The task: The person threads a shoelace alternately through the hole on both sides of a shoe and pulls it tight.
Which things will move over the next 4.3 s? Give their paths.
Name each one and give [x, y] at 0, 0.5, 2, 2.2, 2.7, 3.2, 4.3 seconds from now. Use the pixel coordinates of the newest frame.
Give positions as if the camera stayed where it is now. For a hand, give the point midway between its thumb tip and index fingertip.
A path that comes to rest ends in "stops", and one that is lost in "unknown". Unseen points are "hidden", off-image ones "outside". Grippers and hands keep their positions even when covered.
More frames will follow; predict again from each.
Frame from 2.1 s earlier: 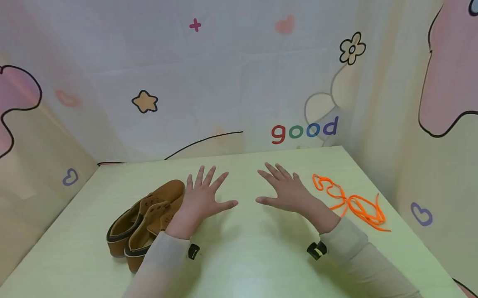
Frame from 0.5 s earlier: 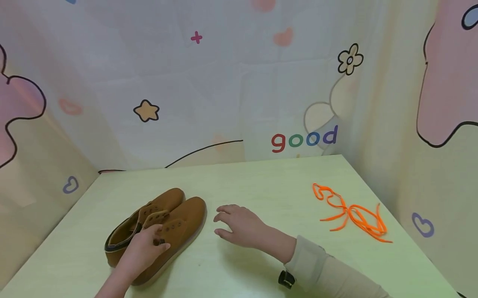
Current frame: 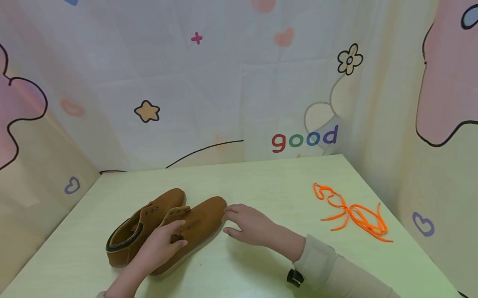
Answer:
brown shoe: [186, 233] [220, 226] [249, 214] [249, 214] [249, 214] [248, 215] [248, 217]
orange shoelace: [332, 201] [332, 201] [328, 195] [326, 194] [309, 202] [306, 205] [303, 199]
left hand: [194, 227] [220, 221] [247, 206] [248, 206] [248, 207] stops
right hand: [229, 221] [245, 218] [333, 223] [327, 212] [274, 213] [261, 219] [257, 208]

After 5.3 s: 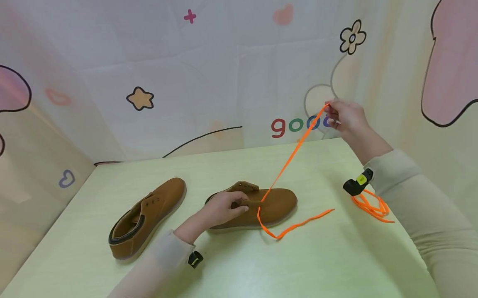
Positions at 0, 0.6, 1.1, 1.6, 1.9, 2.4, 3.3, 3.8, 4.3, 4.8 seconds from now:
orange shoelace: [275, 187] [278, 209] [276, 213] [273, 212] [269, 211] [259, 196] [265, 204] [264, 211] stops
left hand: [250, 203] [243, 181] [243, 180] [243, 181] [243, 181] [242, 180] [247, 195] [249, 201] [247, 203] [248, 206]
right hand: [321, 106] [270, 182] [259, 192] [254, 186] [255, 180] [276, 115] [283, 170] [265, 206] [256, 204] [254, 200]

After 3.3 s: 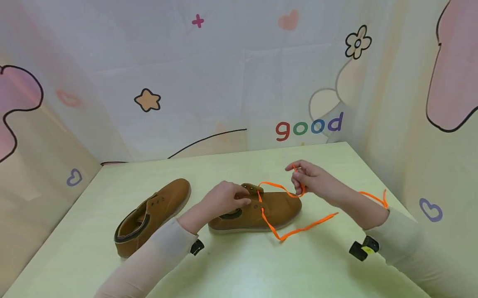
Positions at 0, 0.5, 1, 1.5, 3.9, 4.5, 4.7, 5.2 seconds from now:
orange shoelace: [269, 205] [268, 213] [267, 215] [267, 212] [265, 215] [269, 202] stops
left hand: [251, 196] [253, 203] [252, 204] [252, 207] [251, 186] stops
right hand: [288, 172] [270, 208] [261, 205] [258, 202] [318, 200] [278, 153] [263, 173] [257, 180]

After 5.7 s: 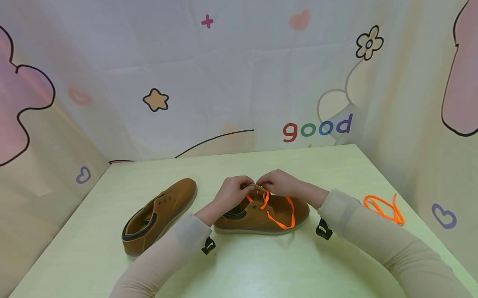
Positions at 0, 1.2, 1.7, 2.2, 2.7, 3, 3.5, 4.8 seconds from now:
orange shoelace: [273, 206] [264, 189] [266, 190] [266, 199] [265, 204] [262, 201] [265, 203] hidden
left hand: [257, 184] [255, 183] [255, 181] [254, 202] [254, 202] [253, 201] [252, 201] [239, 186]
right hand: [261, 185] [269, 128] [266, 138] [264, 188] [258, 198] [257, 202] [255, 195] unknown

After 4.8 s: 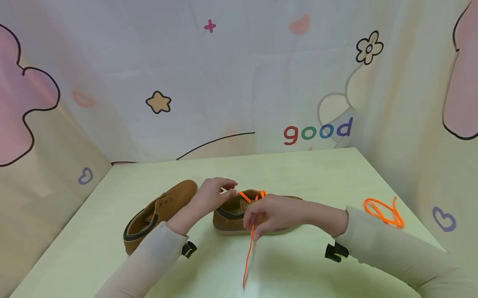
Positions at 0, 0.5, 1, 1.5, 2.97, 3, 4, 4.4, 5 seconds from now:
left hand: [240, 188] [233, 196] [231, 197] [247, 189] [249, 188] [249, 188] [247, 189] [234, 202] [234, 204]

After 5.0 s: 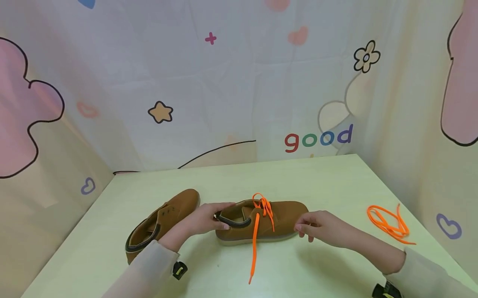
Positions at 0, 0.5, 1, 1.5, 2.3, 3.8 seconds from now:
brown shoe: [262, 222] [273, 215] [298, 201] [317, 188] [324, 183] [324, 183]
orange shoelace: [261, 211] [274, 205] [300, 191] [320, 177] [330, 172] [330, 172]
left hand: [235, 211] [249, 208] [279, 198] [303, 191] [292, 180] [160, 224]
right hand: [294, 227] [295, 229] [295, 225] [303, 224] [302, 224] [276, 236]

